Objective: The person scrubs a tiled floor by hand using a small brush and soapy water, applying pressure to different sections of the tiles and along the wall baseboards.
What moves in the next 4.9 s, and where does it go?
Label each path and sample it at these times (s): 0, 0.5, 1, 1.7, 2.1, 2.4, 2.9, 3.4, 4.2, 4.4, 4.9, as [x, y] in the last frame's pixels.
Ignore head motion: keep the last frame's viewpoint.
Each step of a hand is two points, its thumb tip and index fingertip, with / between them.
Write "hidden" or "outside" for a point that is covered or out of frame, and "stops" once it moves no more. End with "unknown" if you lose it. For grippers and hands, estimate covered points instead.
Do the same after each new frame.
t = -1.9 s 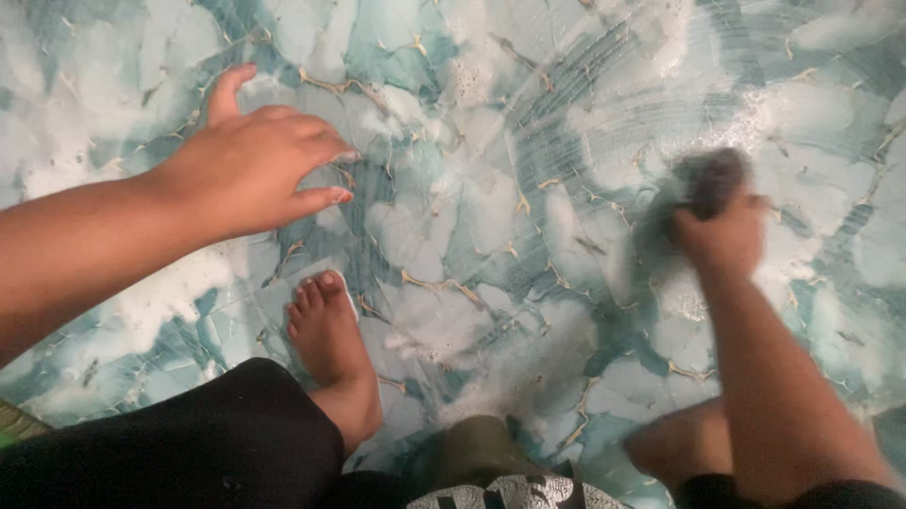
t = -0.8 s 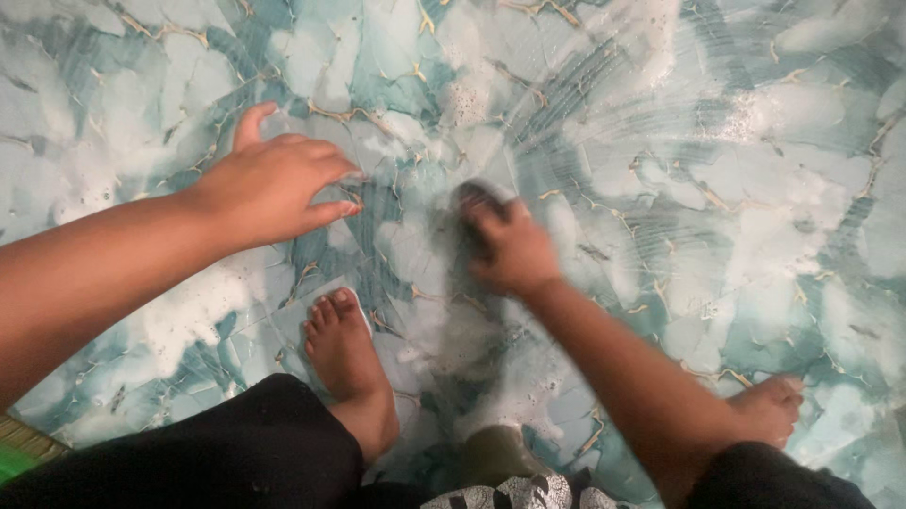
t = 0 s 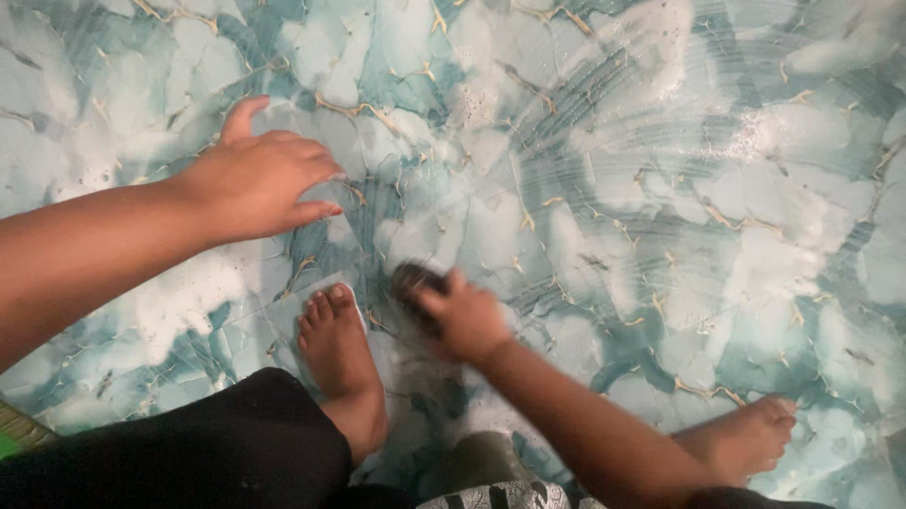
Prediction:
small black scrub brush: [422, 294] [774, 228] [661, 218] [570, 229] [715, 158] [413, 244] [625, 208] [716, 234] [796, 275] [614, 321] [792, 256]
left hand: [329, 211]/[334, 177] [302, 207]/[309, 171] [327, 208]/[338, 168] [308, 244]/[323, 205] [285, 256]/[294, 218] [321, 233]/[332, 197] [293, 217]/[298, 183] [289, 220]/[296, 188] [286, 198]/[284, 161] [293, 194]/[291, 156] [287, 198]/[292, 164]
right hand: [435, 336]/[410, 290] [725, 239]/[810, 212] [633, 255]/[678, 201] [553, 274]/[575, 215] [661, 199]/[727, 142] [426, 288]/[397, 233] [604, 247]/[646, 186] [674, 256]/[736, 224] [741, 295]/[806, 266] [612, 349]/[617, 313] [736, 277]/[798, 249]

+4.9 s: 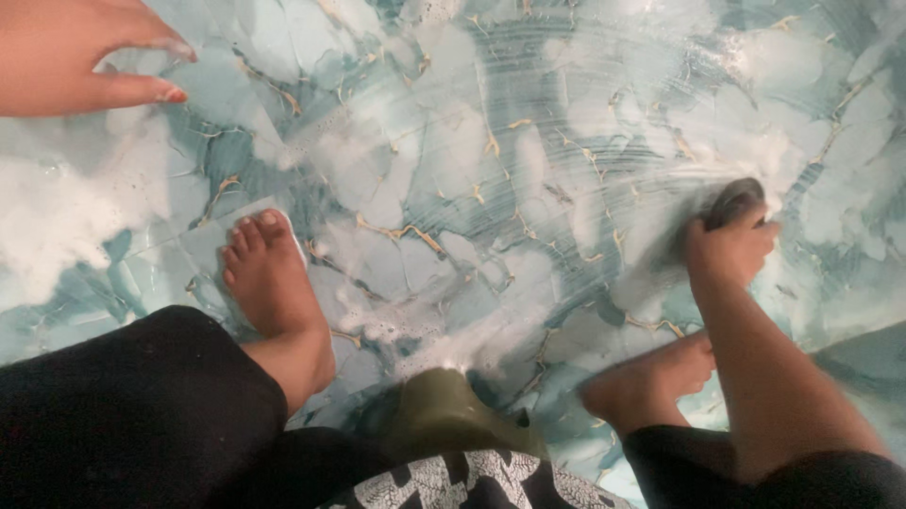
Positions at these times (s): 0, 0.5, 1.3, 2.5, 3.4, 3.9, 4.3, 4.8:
small black scrub brush: [732, 206] [481, 203] [550, 138] [511, 86] [367, 95] [780, 146] [375, 276] [656, 99]
left hand: [175, 99]/[179, 50] [203, 84]/[196, 22] [192, 152]/[201, 115] [234, 93]/[242, 62] [220, 122]/[235, 88] [171, 115]/[170, 80] [206, 131]/[219, 96] [168, 120]/[177, 84]
right hand: [679, 224]/[739, 200] [470, 241]/[458, 192] [533, 184]/[538, 118] [490, 142]/[508, 64] [390, 164]/[346, 89] [727, 160]/[822, 121] [401, 287]/[350, 268] [602, 148]/[656, 65]

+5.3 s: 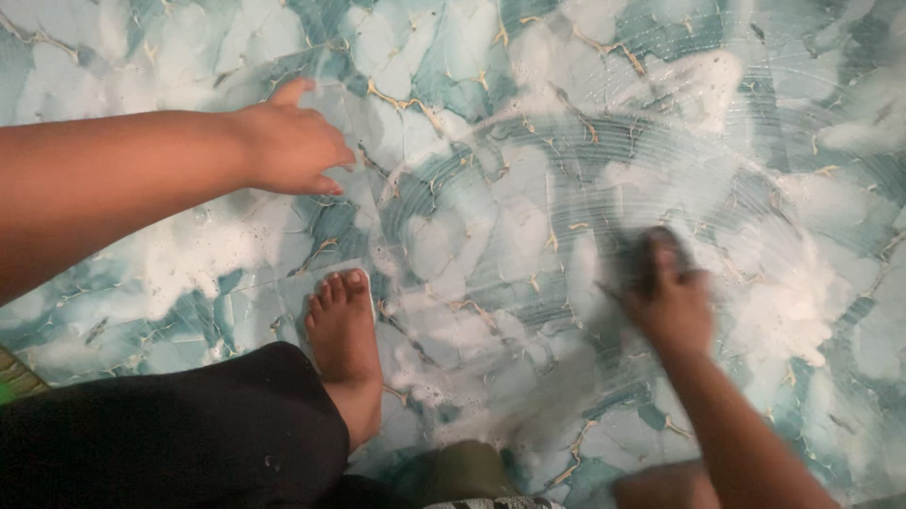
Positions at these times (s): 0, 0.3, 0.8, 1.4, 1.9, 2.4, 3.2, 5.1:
small black scrub brush: [661, 263] [674, 231] [691, 245] [439, 278] [893, 459] [636, 92] [500, 15] hidden
left hand: [333, 193]/[345, 165] [352, 177]/[363, 154] [337, 174]/[348, 149] [492, 193]/[506, 172] [594, 211]/[617, 155] [578, 110]/[563, 59] [558, 145]/[533, 67] [541, 154]/[518, 101]
right hand: [622, 294]/[658, 238] [638, 261]/[689, 206] [659, 283]/[707, 220] [449, 304]/[415, 266] [862, 422]/outside [607, 155]/[635, 76] [510, 66]/outside unknown

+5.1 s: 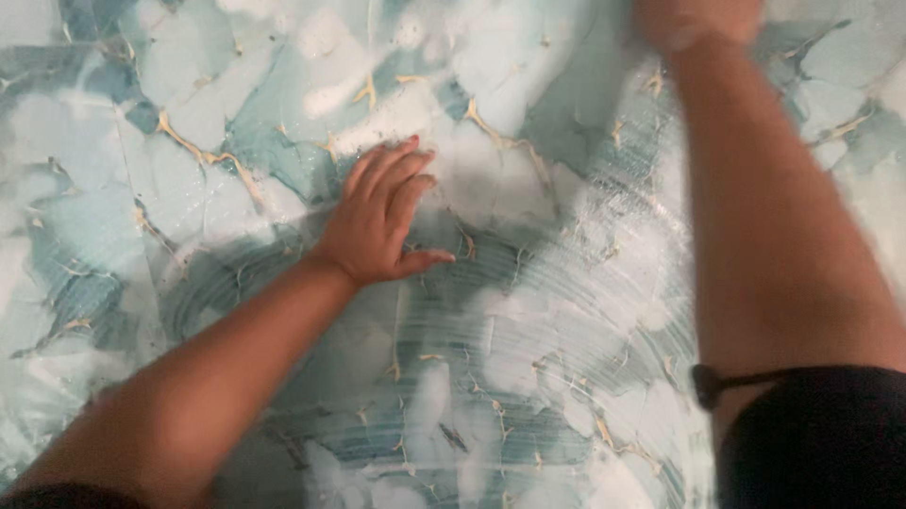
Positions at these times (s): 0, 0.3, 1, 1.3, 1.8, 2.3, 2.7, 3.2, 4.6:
small black scrub brush: hidden outside [869, 303] [850, 302] [746, 310] [786, 436] [711, 388] [608, 352] [364, 413]
left hand: [447, 254]/[423, 177] [451, 261]/[432, 186] [462, 263]/[444, 199] [458, 256]/[437, 195] [455, 261]/[442, 196] [450, 240]/[437, 176] [446, 238]/[431, 178] [440, 237]/[425, 177] [439, 225]/[426, 166]

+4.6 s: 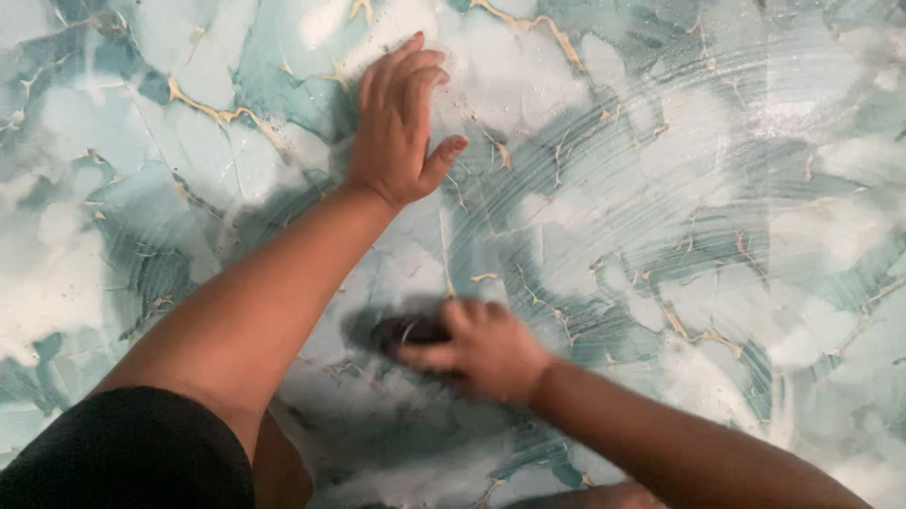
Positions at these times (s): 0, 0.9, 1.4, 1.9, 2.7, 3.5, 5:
small black scrub brush: [418, 341] [562, 204] [503, 49] [681, 166] outside [891, 347] outside
left hand: [467, 136]/[444, 72] [459, 100]/[430, 49] [462, 111]/[434, 12] [458, 106]/[421, 1] [471, 105]/[449, 21] [476, 184]/[471, 108] [448, 283]/[440, 235]
right hand: [462, 359]/[414, 324] [578, 256]/[566, 201] [513, 122]/[520, 23] unknown

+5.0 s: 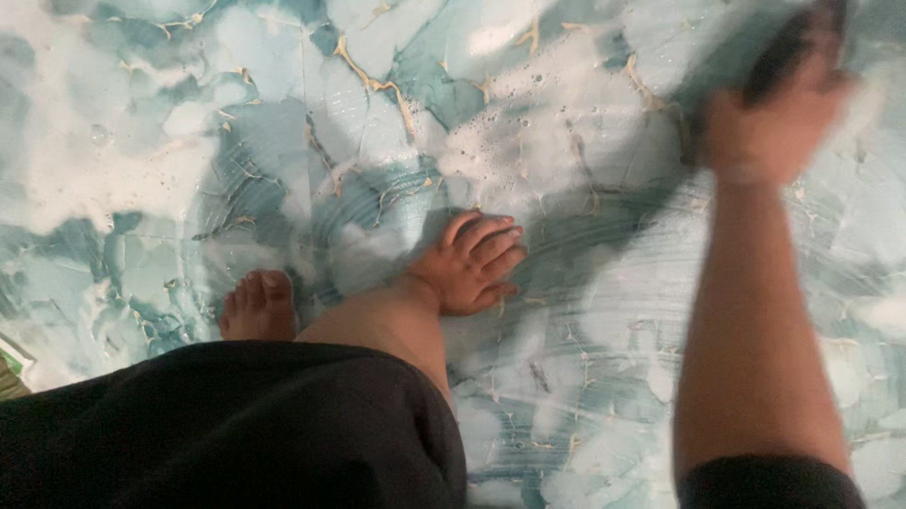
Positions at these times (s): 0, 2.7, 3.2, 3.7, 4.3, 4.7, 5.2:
small black scrub brush: [793, 57] [649, 211] [510, 395] [666, 353] [868, 298] [499, 398] [871, 190]
left hand: [513, 291]/[523, 249] [497, 264]/[508, 234] [499, 263]/[509, 232] [505, 253]/[517, 220] [510, 259]/[525, 227] stops
right hand: [715, 112]/[809, 45] [613, 262]/[641, 241] [518, 389]/[523, 377] unknown

